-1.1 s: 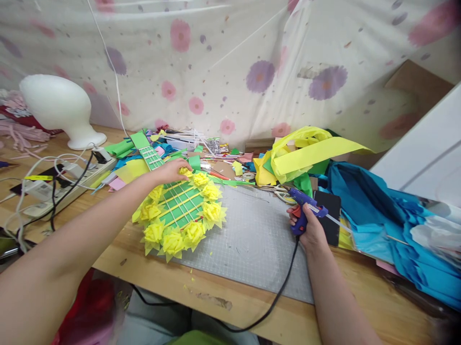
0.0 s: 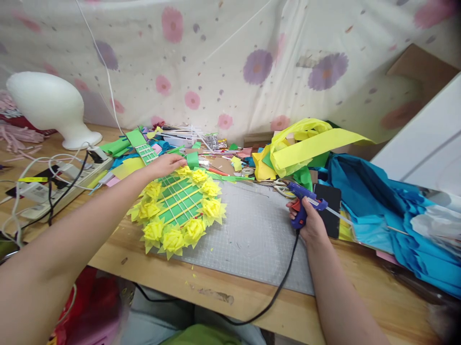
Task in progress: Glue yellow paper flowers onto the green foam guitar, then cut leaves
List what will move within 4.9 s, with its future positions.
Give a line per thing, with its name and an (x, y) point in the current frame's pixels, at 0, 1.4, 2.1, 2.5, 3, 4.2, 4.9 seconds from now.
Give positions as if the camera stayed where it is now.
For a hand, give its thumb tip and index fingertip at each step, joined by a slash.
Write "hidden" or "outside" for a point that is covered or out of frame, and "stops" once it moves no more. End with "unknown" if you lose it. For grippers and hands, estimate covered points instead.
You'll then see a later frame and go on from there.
yellow paper flower: (184, 171) (185, 172) (185, 171) (185, 171) (183, 172) (181, 154) (179, 175)
green foam guitar: (174, 194) (174, 194) (174, 194) (174, 194) (172, 193) (183, 180) (188, 195)
purple hot glue gun: (305, 199) (305, 199) (290, 198) (289, 199) (285, 200) stops
left hand: (187, 164)/(187, 166) (183, 171)/(189, 168) (184, 172)/(189, 168) (183, 172)/(190, 166) (169, 160)/(173, 154) unknown
right hand: (304, 198)/(295, 203) (303, 198)/(295, 203) (279, 201)/(282, 206) (278, 202)/(286, 206) (269, 221)/(281, 229) (248, 171)/(252, 169) (206, 170)/(191, 165)

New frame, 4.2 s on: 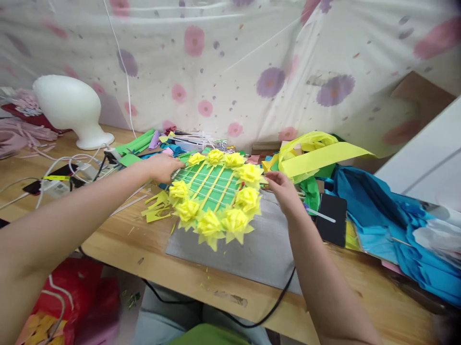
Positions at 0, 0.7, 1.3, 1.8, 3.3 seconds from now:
yellow paper flower: (197, 159) (192, 178) (205, 181) stops
green foam guitar: (202, 184) (206, 198) (206, 196) (217, 193) (218, 195)
right hand: (262, 178)/(265, 176) (220, 175)/(206, 169) (216, 178)/(207, 180) (264, 179)/(259, 178) (276, 198)/(266, 193)

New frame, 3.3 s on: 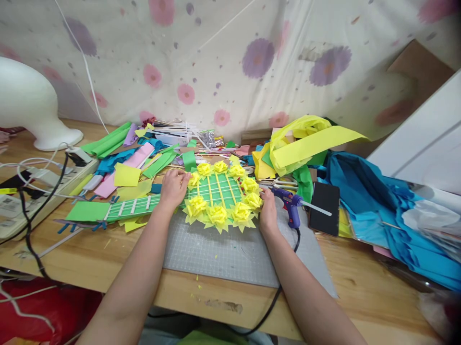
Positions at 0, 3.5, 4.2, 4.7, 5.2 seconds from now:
yellow paper flower: (193, 179) (191, 180) (191, 180) (186, 151) (204, 142)
green foam guitar: (205, 194) (203, 193) (201, 195) (185, 172) (194, 164)
left hand: (189, 174)/(191, 178) (191, 165)/(186, 171) (171, 210)/(176, 189) (149, 165)/(162, 149) (163, 144)/(184, 135)

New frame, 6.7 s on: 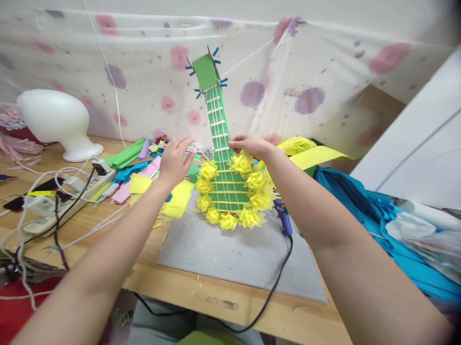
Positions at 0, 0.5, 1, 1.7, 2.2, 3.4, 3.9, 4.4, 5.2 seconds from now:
yellow paper flower: (241, 163) (257, 162) (259, 146) (247, 139) stops
green foam guitar: (225, 171) (240, 164) (246, 144) (232, 140) stops
long green paper strip: (193, 172) (193, 172) (193, 172) (193, 172) (193, 172) (193, 172) (193, 172) (195, 177) (198, 185)
left hand: (194, 154)/(197, 145) (192, 189)/(191, 192) (180, 193)/(181, 194) (184, 192)/(181, 196) (183, 191)/(184, 192) (167, 189)/(172, 196) (195, 187)/(190, 178) unknown
right hand: (227, 144)/(233, 150) (248, 141)/(249, 145) (254, 122)/(255, 125) (243, 119)/(242, 123) (244, 120)/(242, 123) (234, 201)/(234, 199) (237, 211)/(236, 207) stops

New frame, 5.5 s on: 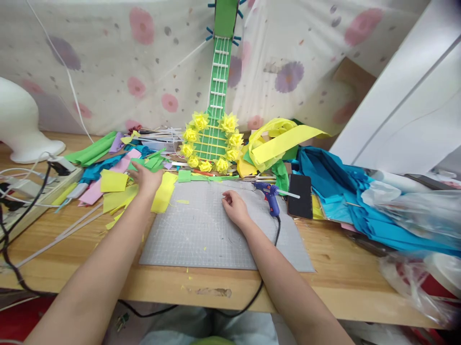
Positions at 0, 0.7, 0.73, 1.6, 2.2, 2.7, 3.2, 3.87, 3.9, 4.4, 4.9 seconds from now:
long green paper strip: (166, 175) (129, 174) stops
green paper piece with narrow tail: (196, 177) (192, 178) (191, 178) (207, 198) (199, 192) (178, 188) (147, 183) (213, 192) stops
right hand: (225, 200)/(222, 196) (224, 200)/(222, 196) (224, 201)/(222, 196) (214, 206)/(213, 186) (224, 197)/(222, 187) (232, 191)/(229, 191) (227, 196)/(227, 188) (222, 192)/(226, 192) (222, 192)/(226, 192) (225, 194)/(231, 190) (219, 198)/(225, 192)

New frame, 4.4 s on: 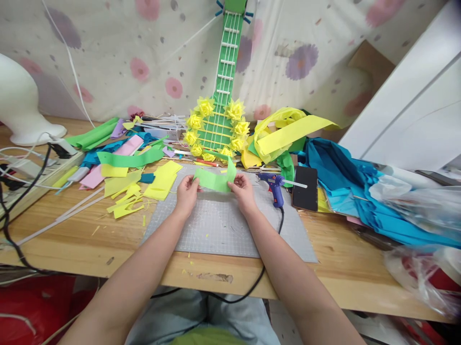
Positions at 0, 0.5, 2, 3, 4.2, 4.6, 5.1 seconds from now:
left hand: (200, 178)/(199, 178) (209, 183)/(204, 180) (212, 184)/(213, 185) (217, 188)/(218, 184) (216, 189)/(208, 186) (216, 188)/(209, 183) (218, 192)/(211, 192)
right hand: (229, 182)/(235, 179) (223, 186)/(229, 181) (223, 186)/(227, 179) (216, 189)/(222, 185) stops

